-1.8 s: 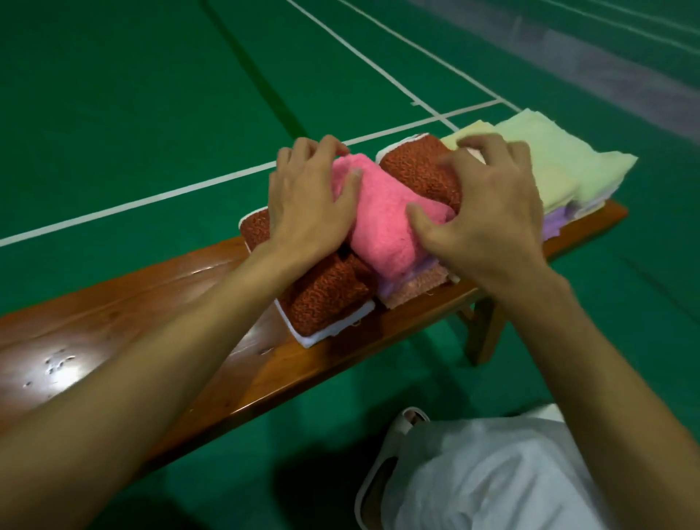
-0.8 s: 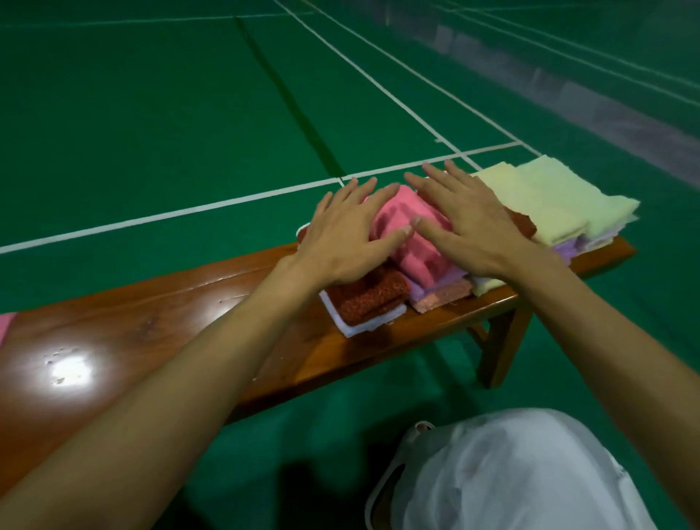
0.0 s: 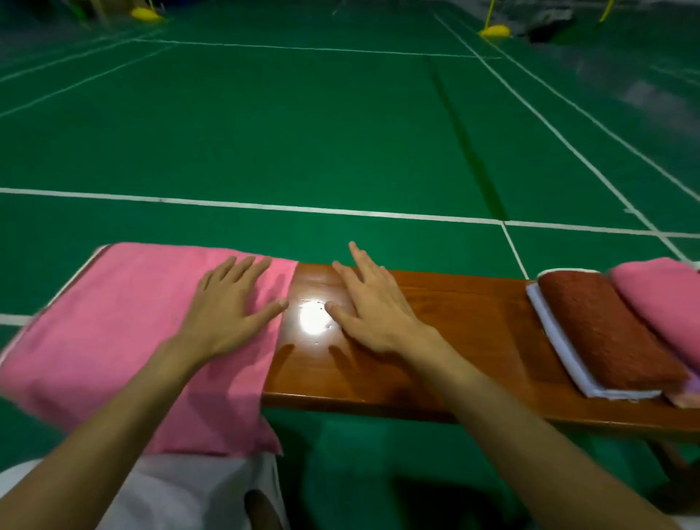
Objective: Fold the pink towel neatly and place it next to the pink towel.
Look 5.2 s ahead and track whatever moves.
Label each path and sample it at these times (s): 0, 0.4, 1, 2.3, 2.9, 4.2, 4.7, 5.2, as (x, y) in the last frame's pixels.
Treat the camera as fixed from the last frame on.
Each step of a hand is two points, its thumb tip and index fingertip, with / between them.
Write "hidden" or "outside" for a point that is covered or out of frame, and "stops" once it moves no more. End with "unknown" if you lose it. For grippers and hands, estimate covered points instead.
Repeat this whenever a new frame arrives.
pink towel: (148, 333) (148, 333) (162, 338) (414, 348) (413, 349) (418, 350) (421, 338) (438, 228)
left hand: (284, 299)/(267, 260) (169, 302)/(157, 283) (75, 290)/(76, 288) (348, 305)/(338, 286) (359, 314)/(340, 284) (305, 302)/(309, 296) (317, 271)/(322, 278) (312, 221)/(306, 217)
right hand: (328, 303)/(337, 260) (253, 319)/(264, 290) (280, 303)/(285, 303) (476, 305)/(498, 293) (467, 321)/(475, 289) (537, 318)/(527, 304) (531, 282)/(522, 283) (565, 222)/(567, 217)

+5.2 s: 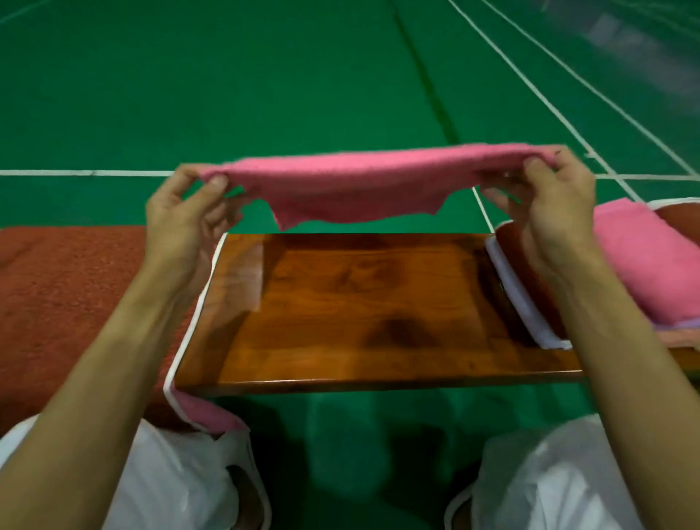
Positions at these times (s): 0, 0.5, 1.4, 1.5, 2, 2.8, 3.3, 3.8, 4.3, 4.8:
pink towel: (366, 180) (353, 295) (357, 316) (354, 314) (358, 314) (362, 315) (365, 316) (362, 316) (373, 298) (365, 277)
left hand: (228, 183)/(216, 178) (234, 348)/(237, 350) (334, 276)/(332, 253) (350, 283)/(345, 248) (292, 280)/(280, 243) (260, 289)/(237, 280) (260, 275)/(254, 288) (239, 287)/(249, 262) (242, 245)/(247, 252) (238, 311)/(238, 293)
right hand: (520, 166)/(521, 159) (474, 331)/(473, 334) (384, 282)/(390, 257) (351, 295)/(355, 249) (417, 277)/(425, 243) (461, 283)/(483, 275) (478, 268)/(479, 282) (480, 280)/(479, 252) (510, 237)/(507, 240) (513, 286)/(496, 284)

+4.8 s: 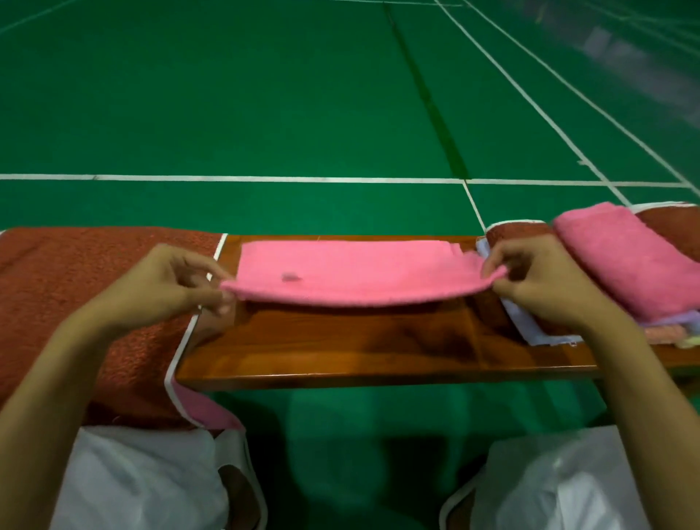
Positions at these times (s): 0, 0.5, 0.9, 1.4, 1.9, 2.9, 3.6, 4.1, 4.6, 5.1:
pink towel: (359, 274) (362, 302) (360, 300) (359, 301) (359, 300) (371, 303) (360, 302) (358, 303) (363, 303) (368, 328)
left hand: (238, 304)/(238, 289) (262, 251)/(261, 245) (359, 293)/(353, 259) (310, 283)/(301, 247) (356, 302)/(349, 259) (312, 241)/(340, 276) (306, 257)/(290, 253) (349, 295)/(338, 257) (345, 315)/(345, 274) (316, 376)/(337, 346)
right hand: (501, 284)/(484, 281) (450, 282)/(459, 279) (350, 304)/(351, 261) (408, 281)/(421, 248) (435, 287)/(460, 292) (368, 225)/(385, 181) (397, 260)/(424, 245) (368, 295)/(370, 256) (384, 314)/(388, 267) (418, 382)/(401, 339)

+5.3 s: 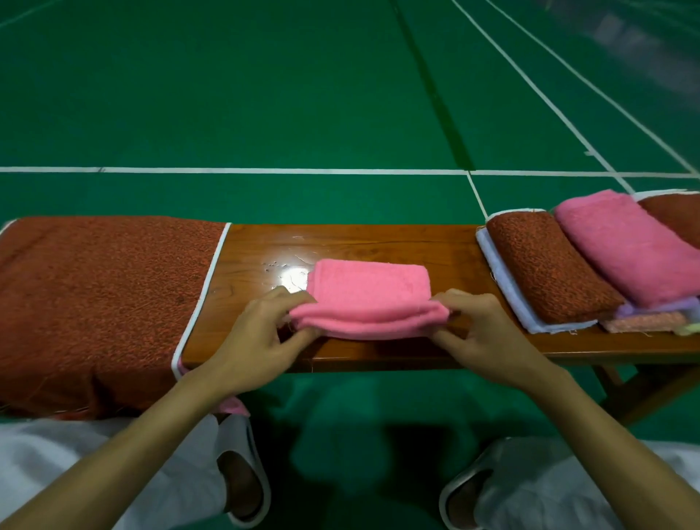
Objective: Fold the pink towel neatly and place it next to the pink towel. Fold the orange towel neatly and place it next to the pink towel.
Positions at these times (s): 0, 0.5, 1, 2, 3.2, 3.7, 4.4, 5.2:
pink towel: (369, 301) (365, 292) (368, 289) (424, 246) (572, 257) (574, 260) (565, 253) (565, 253)
orange towel with white trim: (102, 308) (102, 308) (102, 308) (102, 308) (102, 308) (102, 308) (102, 308) (87, 318)
left hand: (326, 325)/(328, 321) (322, 268)/(311, 287) (339, 270)/(295, 308) (394, 215)/(368, 208) (602, 252)/(573, 215) (604, 257)/(579, 215) (336, 242)/(317, 184) outside
right hand: (423, 325)/(413, 315) (412, 270)/(422, 297) (421, 259)/(446, 273) (474, 257)/(473, 229) (599, 234)/(594, 200) (599, 239)/(598, 206) (368, 231)/(371, 189) (191, 281)/(211, 269)

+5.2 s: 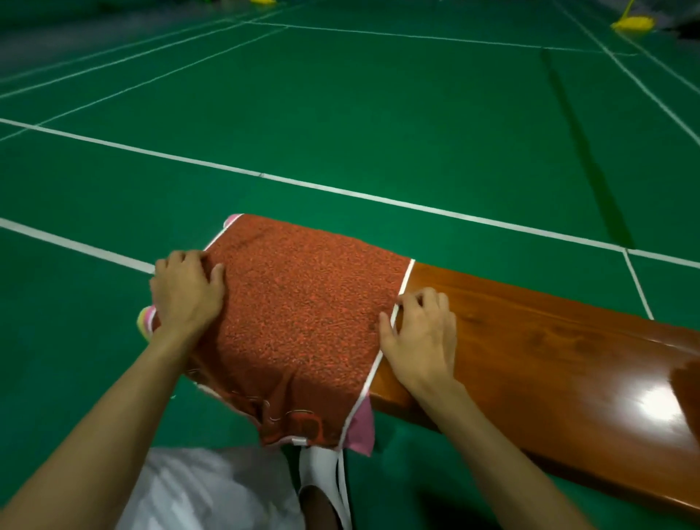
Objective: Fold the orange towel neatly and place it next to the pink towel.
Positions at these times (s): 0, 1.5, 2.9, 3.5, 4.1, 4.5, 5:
orange towel with white trim: (295, 322) (585, 396) (585, 398) (602, 401) (614, 402) (599, 386) outside
left hand: (218, 266)/(201, 265) (454, 316)/(438, 318) (455, 327)/(450, 330) (449, 330)/(464, 312) (443, 302)/(446, 303) (465, 263)/(475, 264) (486, 220)/(500, 212)
right hand: (384, 313)/(400, 305) outside (686, 394)/outside outside outside outside outside

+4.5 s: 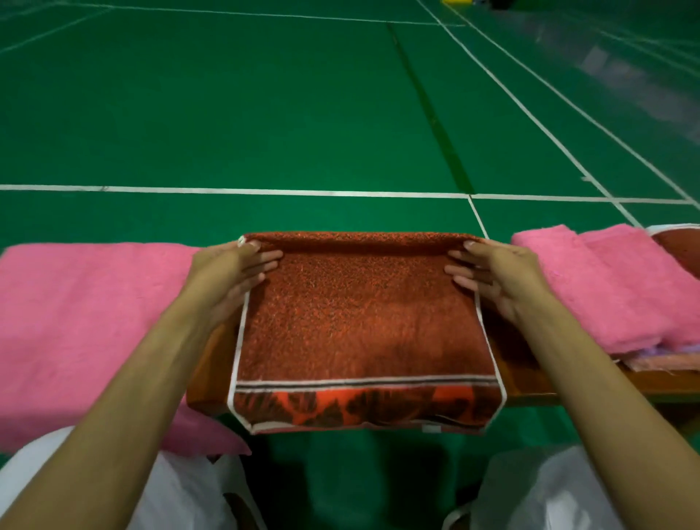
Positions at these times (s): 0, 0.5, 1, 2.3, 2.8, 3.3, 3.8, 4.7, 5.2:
orange towel with white trim: (365, 328) (379, 192) (358, 316) (371, 334) (370, 334) (370, 334) (368, 332) (370, 324) (374, 302)
left hand: (260, 244)/(267, 243) (230, 200)/(232, 191) (236, 366)/(236, 378) (357, 300)/(349, 265) (312, 297)/(295, 258) (286, 289)/(256, 264) (277, 300)/(262, 304) (249, 285)/(257, 259) (238, 261)/(233, 256)
right hand: (464, 248)/(461, 243) (527, 193)/(529, 183) (481, 366)/(480, 365) (370, 310)/(375, 270) (430, 297)/(442, 263) (441, 293)/(465, 271) (451, 295)/(467, 296) (476, 280)/(476, 251) (515, 253)/(516, 233)

